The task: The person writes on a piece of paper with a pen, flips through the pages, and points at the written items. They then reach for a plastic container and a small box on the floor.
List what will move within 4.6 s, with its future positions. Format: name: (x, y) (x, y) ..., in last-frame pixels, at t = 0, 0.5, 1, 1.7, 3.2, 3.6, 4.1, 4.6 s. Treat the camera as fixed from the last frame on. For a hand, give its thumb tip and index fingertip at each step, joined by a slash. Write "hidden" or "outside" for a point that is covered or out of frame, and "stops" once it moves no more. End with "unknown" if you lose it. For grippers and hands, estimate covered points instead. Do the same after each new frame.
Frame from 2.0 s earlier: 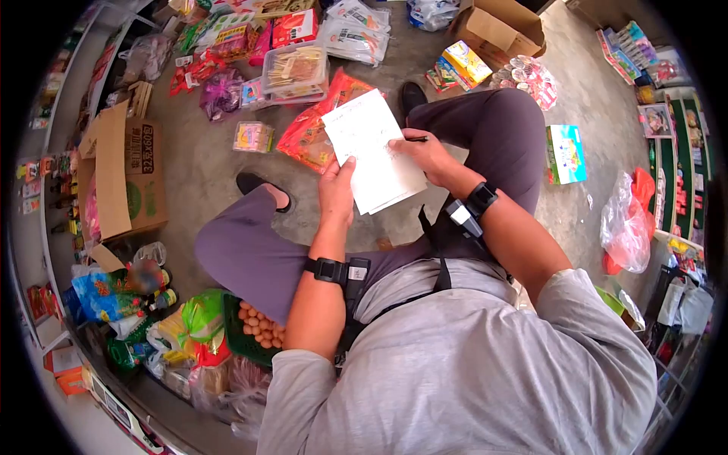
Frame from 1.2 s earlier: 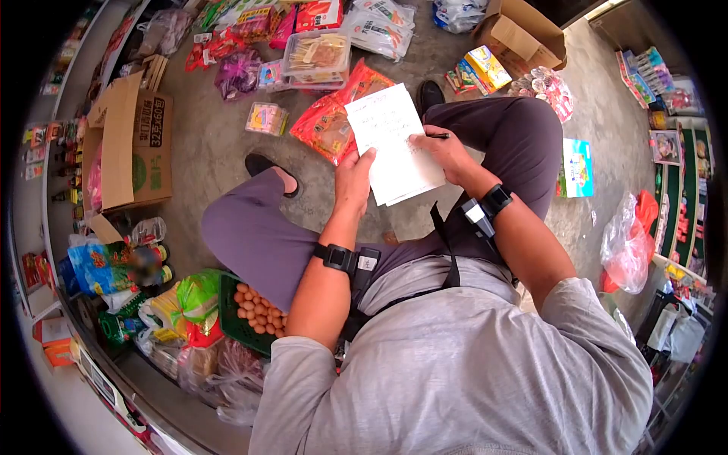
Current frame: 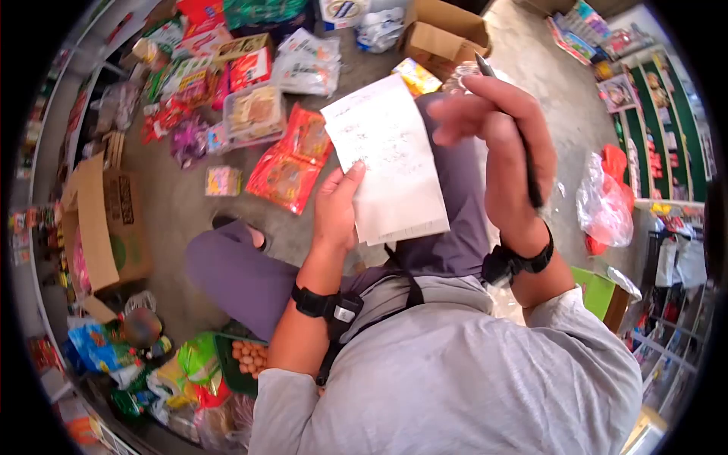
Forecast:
white sheet with short handwritten list: (387, 159) (427, 176) (425, 176) (420, 166) (292, 169) (273, 180) (291, 183) (310, 181)
white sheet with long handwritten list: hidden hidden hidden hidden (354, 144) (359, 139) (345, 155) (347, 158)
black pen: (518, 134) (448, 151) (447, 157) (491, 152) (396, 141) (404, 135) (390, 144) (387, 148)
left hand: (359, 164)/(369, 158) (401, 156)/(408, 160) (396, 145)/(396, 143) (383, 145)/(384, 143) (276, 187)/(283, 186) (263, 200)/(264, 195) (278, 196)/(282, 190) (309, 185)/(316, 178)
right hand: (491, 117)/(461, 83) (424, 145)/(418, 130) (425, 154)/(426, 145) (465, 130)/(462, 116) (374, 131)/(373, 140) (381, 124)/(377, 130) (363, 137)/(361, 143) (366, 141)/(363, 147)

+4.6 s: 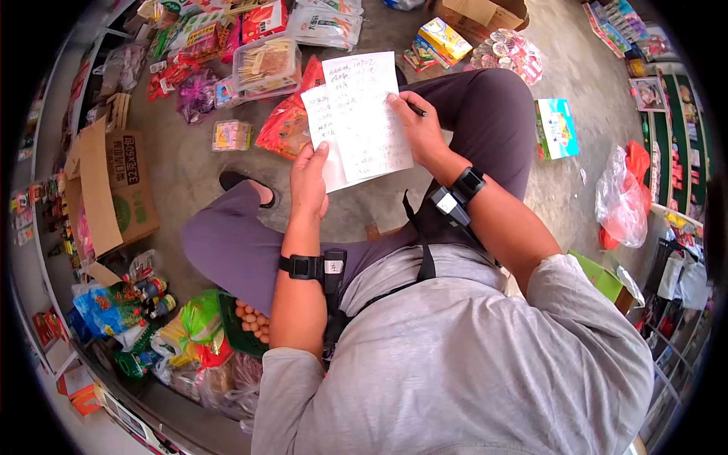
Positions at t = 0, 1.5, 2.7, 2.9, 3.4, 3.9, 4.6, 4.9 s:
white sheet with short handwritten list: (324, 139) (311, 122) (284, 114) (286, 122) (361, 141) (316, 134) (318, 129) (324, 126)
white sheet with long handwritten list: (367, 116) (355, 113) (326, 108) (323, 111) (401, 147) (354, 132) (360, 120) (363, 122)
black pen: (414, 108) (406, 114) (399, 122) (399, 131) (403, 129) (407, 127) (406, 132) (402, 132)
left hand: (323, 143)/(332, 136) (334, 137)/(337, 134) (316, 143)/(316, 143) (317, 145)/(317, 146) (371, 167)/(373, 169) (340, 162)/(339, 161) (344, 152)/(347, 151) (346, 154)/(347, 154)
right hand: (390, 98)/(387, 105) (377, 113)/(375, 113) (378, 122)/(379, 127) (380, 130)/(380, 134) (389, 141)/(380, 135) (380, 116)/(369, 135) (384, 134)/(380, 131) (381, 135)/(379, 136)

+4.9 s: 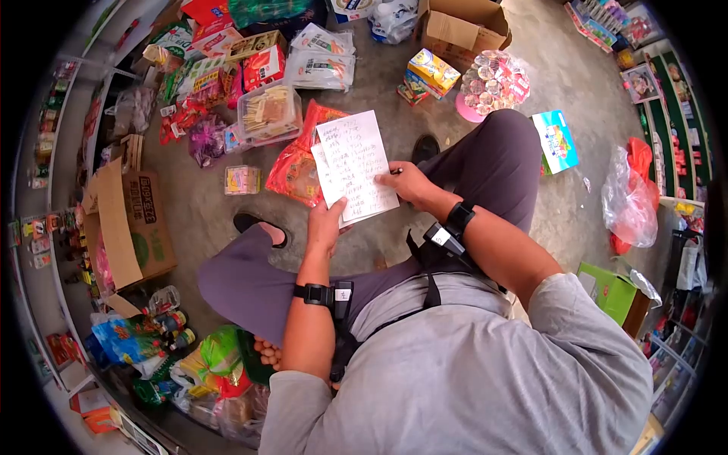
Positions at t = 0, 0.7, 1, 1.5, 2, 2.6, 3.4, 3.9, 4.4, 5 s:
white sheet with short handwritten list: (322, 173) (319, 175) (320, 175) (323, 156) (322, 165) (317, 170) (316, 169) (329, 178) (328, 123) (354, 40)
white sheet with long handwritten list: (357, 166) (355, 165) (354, 169) (351, 169) (352, 168) (350, 168) (351, 167) (360, 164) (372, 102) (390, 16)
black pen: (395, 172) (390, 169) (387, 171) (380, 171) (380, 171) (381, 172) (383, 172) (395, 164) (425, 117) (444, 34)
left hand: (344, 198)/(346, 197) (342, 197)/(344, 197) (343, 200)/(343, 197) (341, 200)/(341, 200) (342, 200)/(341, 199) (341, 200)/(340, 200) (339, 200)/(340, 200) (348, 207)/(351, 208) (354, 234)/(350, 235) (294, 197)/(295, 200)
right hand: (375, 177)/(374, 177) (372, 173)/(371, 174) (371, 174)/(372, 174) (371, 176)/(370, 175) (371, 176)/(370, 174) (369, 175)/(370, 172) (370, 174)/(372, 173) (379, 167)/(381, 166) (397, 115)/(394, 109) (414, 32)/(412, 24)

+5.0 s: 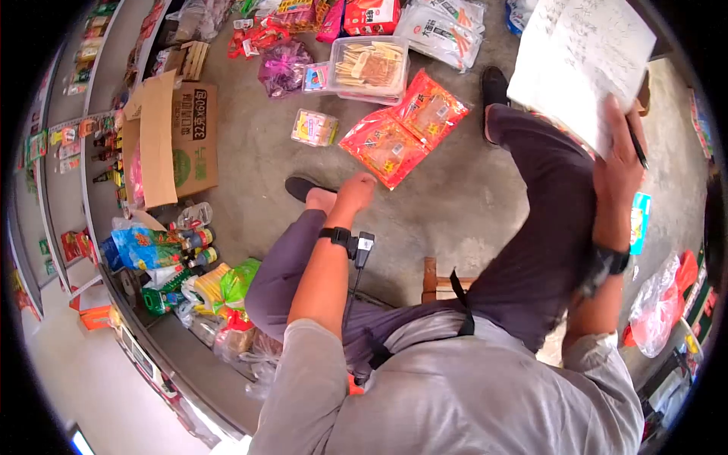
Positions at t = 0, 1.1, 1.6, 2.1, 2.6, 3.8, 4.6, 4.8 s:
white sheet with short handwritten list: (532, 63) (583, 134) (576, 140) (566, 122) (443, 41) (308, 100) stops
white sheet with long handwritten list: (589, 66) (613, 117) (610, 117) (603, 104) (505, 42) (387, 110) stops
black pen: (636, 142) (654, 137) (647, 138) (638, 127) (583, 96) (467, 130) stops
small blue and pink box: (317, 77) (319, 69) (305, 96) (294, 120) (310, 115) (275, 198) stops
left hand: (373, 182)/(372, 183) (319, 68)/(312, 63) (331, 72)/(330, 68) (332, 107)/(329, 103) (308, 93)/(313, 95) (368, 184)/(376, 178) stops
right hand: (609, 113)/(607, 94) (627, 140)/(636, 107) (623, 138)/(634, 114) (615, 117)/(629, 104) (550, 75)/(545, 75) (429, 132)/(423, 118) stops

